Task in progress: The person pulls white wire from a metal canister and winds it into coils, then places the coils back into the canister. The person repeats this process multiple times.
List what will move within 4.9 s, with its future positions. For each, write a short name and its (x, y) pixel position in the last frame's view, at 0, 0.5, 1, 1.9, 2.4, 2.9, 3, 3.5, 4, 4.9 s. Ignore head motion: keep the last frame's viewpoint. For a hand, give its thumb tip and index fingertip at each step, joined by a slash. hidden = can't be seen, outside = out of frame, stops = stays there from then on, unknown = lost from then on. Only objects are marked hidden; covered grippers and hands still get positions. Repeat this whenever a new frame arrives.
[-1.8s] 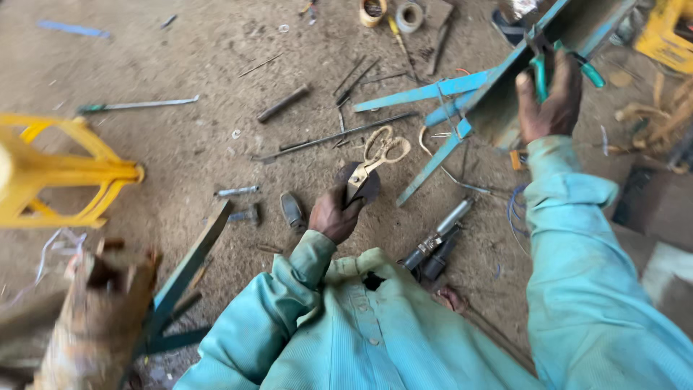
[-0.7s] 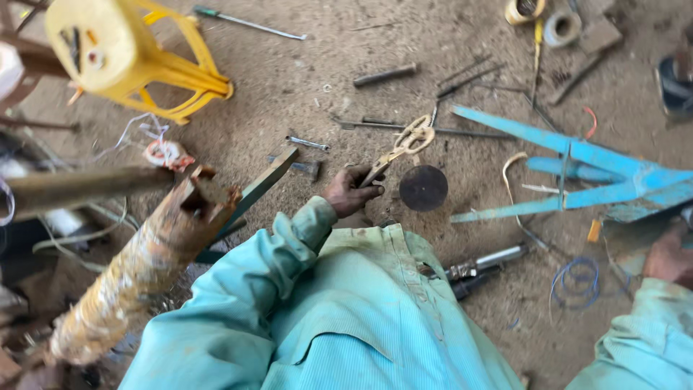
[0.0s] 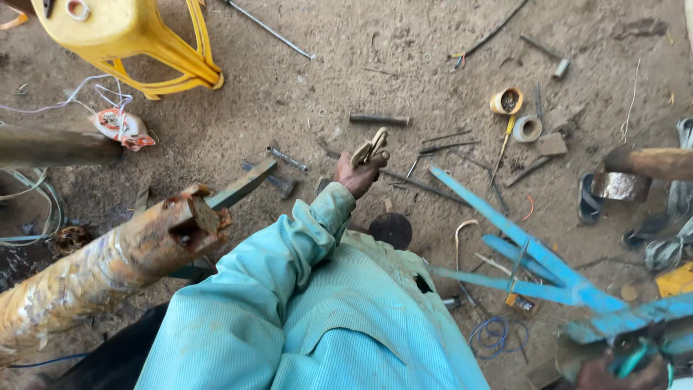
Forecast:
large brass-handled scissors: (369, 149) (334, 106) (402, 24) outside outside outside outside outside outside outside
left hand: (387, 158)/(382, 159) (352, 101)/(353, 112) (415, 31)/(405, 32) outside outside outside/(80, 14) (61, 14)/(67, 25) outside outside outside
right hand: (651, 343)/(651, 340) (606, 215)/(613, 207) (429, 51)/(409, 70) outside outside outside outside outside outside outside

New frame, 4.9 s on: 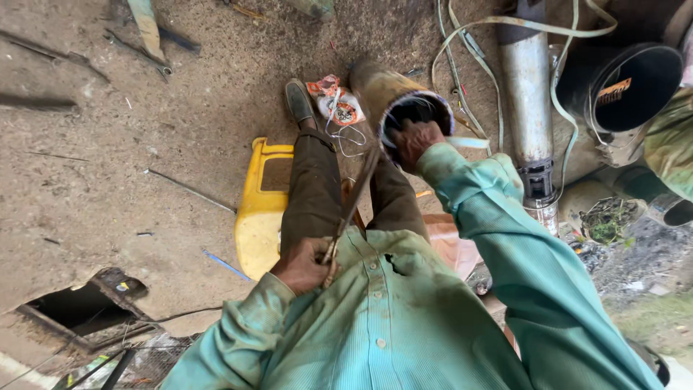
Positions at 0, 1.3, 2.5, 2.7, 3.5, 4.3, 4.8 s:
large brass-handled scissors: (349, 214) (409, 185) (389, 185) (371, 213) (270, 239) (260, 215) (260, 215)
short white strip: hidden hidden (526, 103) (532, 110) hidden (459, 133) (449, 135)
left hand: (340, 267)/(335, 265) (420, 220)/(445, 222) (414, 217)/(420, 220) (393, 235)/(396, 233) (292, 245)/(283, 246) (362, 121)/(356, 120) (382, 96)/(369, 81)
right hand: (390, 149)/(390, 130) (423, 108)/(442, 112) (536, 102)/(529, 92) (518, 116)/(522, 122) (497, 126)/(515, 131) (447, 148)/(449, 148) (438, 149)/(441, 151)

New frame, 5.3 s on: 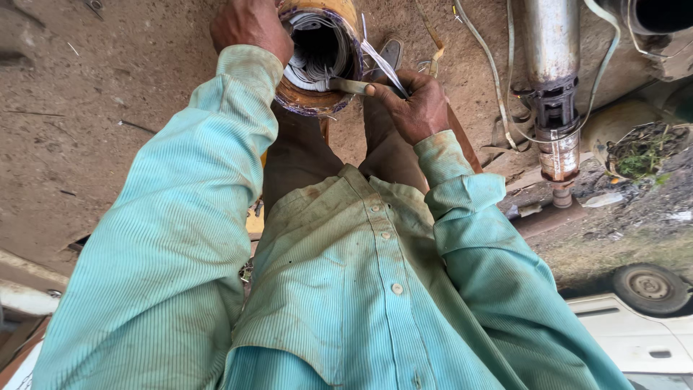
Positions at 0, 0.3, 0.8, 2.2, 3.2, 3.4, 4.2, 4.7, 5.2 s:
short white strip: (382, 66) (382, 62) (405, 61) (423, 27) outside outside hidden hidden hidden
left hand: (273, 18)/(267, 1) (279, 18)/outside (293, 10)/outside outside/(380, 6) outside outside (322, 211)/(319, 211) (306, 172)/(306, 174) (365, 164)/(358, 165)
right hand: (368, 90)/(377, 86) (367, 88)/(378, 84) (381, 83)/(395, 77) (391, 30)/outside (393, 24)/(389, 3) (395, 17)/outside (501, 78)/(502, 90) (505, 119)/(503, 124) (541, 71)/(547, 70)

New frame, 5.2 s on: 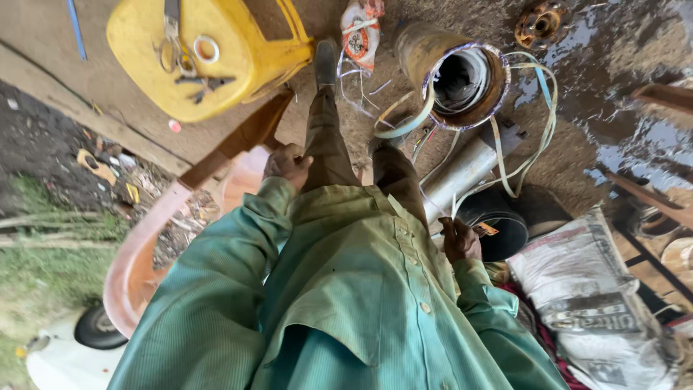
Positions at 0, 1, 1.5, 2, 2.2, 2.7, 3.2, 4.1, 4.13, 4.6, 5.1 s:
short white strip: hidden (405, 213) (413, 227) (412, 212) (397, 204) (545, 102) (603, 214) (548, 225) (550, 224) (581, 205) (536, 192)
long white wire: (355, 92) (355, 92) (349, 93) (358, 102) (347, 96) (452, 205) (453, 232) (411, 198) (410, 197) (425, 192) (405, 175)
left hand: (310, 158)/(302, 152) (372, 131)/(370, 131) (385, 116)/(379, 107) (384, 134)/(384, 132) (351, 129)/(349, 126) (340, 230)/(345, 234) (383, 268)/(408, 235) (373, 163)/(379, 170) (373, 162)/(383, 168) (391, 178)/(408, 162) (358, 154)/(377, 136)
right hand: (445, 219)/(443, 221) (401, 219)/(412, 221) (404, 218)/(417, 218) (405, 217)/(418, 221) (397, 208)/(408, 213) (517, 138)/(485, 113) (551, 193)/(539, 180) (497, 201)/(497, 185) (497, 200)/(497, 185) (523, 178)/(522, 163) (491, 167)/(508, 154)

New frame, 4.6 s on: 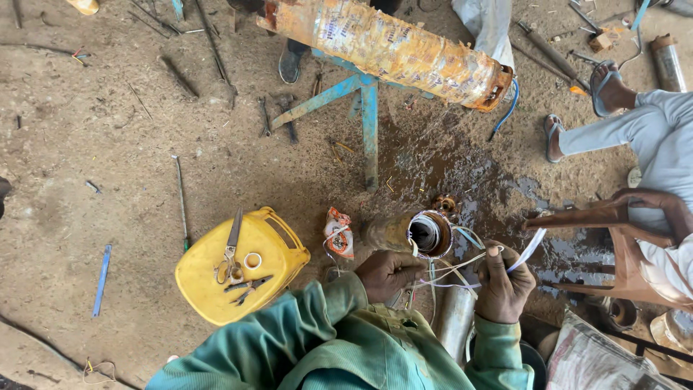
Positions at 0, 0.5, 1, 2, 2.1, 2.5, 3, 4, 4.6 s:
short white strip: (527, 250) (503, 251) (522, 239) (518, 231) (518, 232) (480, 233) (480, 254) (481, 269) (503, 263)
long white wire: (453, 268) (439, 260) (445, 253) (412, 237) (414, 236) (427, 247) (428, 257) (414, 271) (420, 266)
left hand: (425, 280)/(428, 271) (399, 274)/(407, 258) (403, 249)/(404, 249) (404, 261)/(403, 255) (399, 276)/(400, 257) (435, 256)/(435, 257) (408, 263)/(411, 256) (387, 273)/(386, 274) (381, 283)/(376, 276)
right hand: (493, 250)/(488, 244) (475, 248)/(479, 240) (489, 242)/(483, 234) (484, 228)/(480, 224) (484, 228)/(482, 224) (454, 236)/(450, 229) (452, 255)/(448, 250) (457, 268)/(455, 262) (477, 259)/(473, 255)

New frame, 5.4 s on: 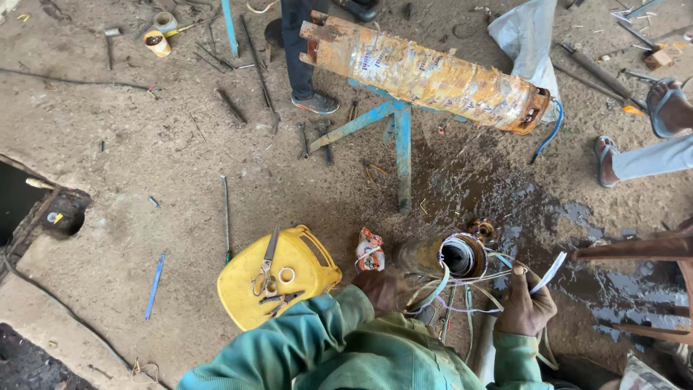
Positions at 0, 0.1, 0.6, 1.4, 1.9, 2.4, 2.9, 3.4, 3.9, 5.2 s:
short white strip: (549, 273) (556, 268) (603, 281) (541, 258) (520, 258) (491, 265) (483, 269) (504, 267) (485, 283) (464, 326)
long white wire: (460, 282) (460, 274) (486, 263) (444, 277) (419, 267) (401, 271) (404, 273) (437, 307) (439, 324) (397, 248)
left hand: (406, 296)/(404, 292) (407, 288)/(403, 282) (425, 236)/(396, 172) (501, 283)/(495, 272) (464, 274)/(461, 267) (438, 274)/(438, 270) (439, 277)/(437, 273) (478, 299)/(477, 293) (476, 309)/(476, 302) (428, 266)/(427, 264)
right hand: (522, 268)/(519, 266) (529, 266)/(526, 263) (572, 271)/(568, 271) (516, 260)/(508, 259) (495, 259)/(492, 264) (466, 263)/(461, 261) (461, 272)/(455, 274) (482, 273)/(474, 272) (465, 287)/(457, 289) (448, 322)/(436, 326)

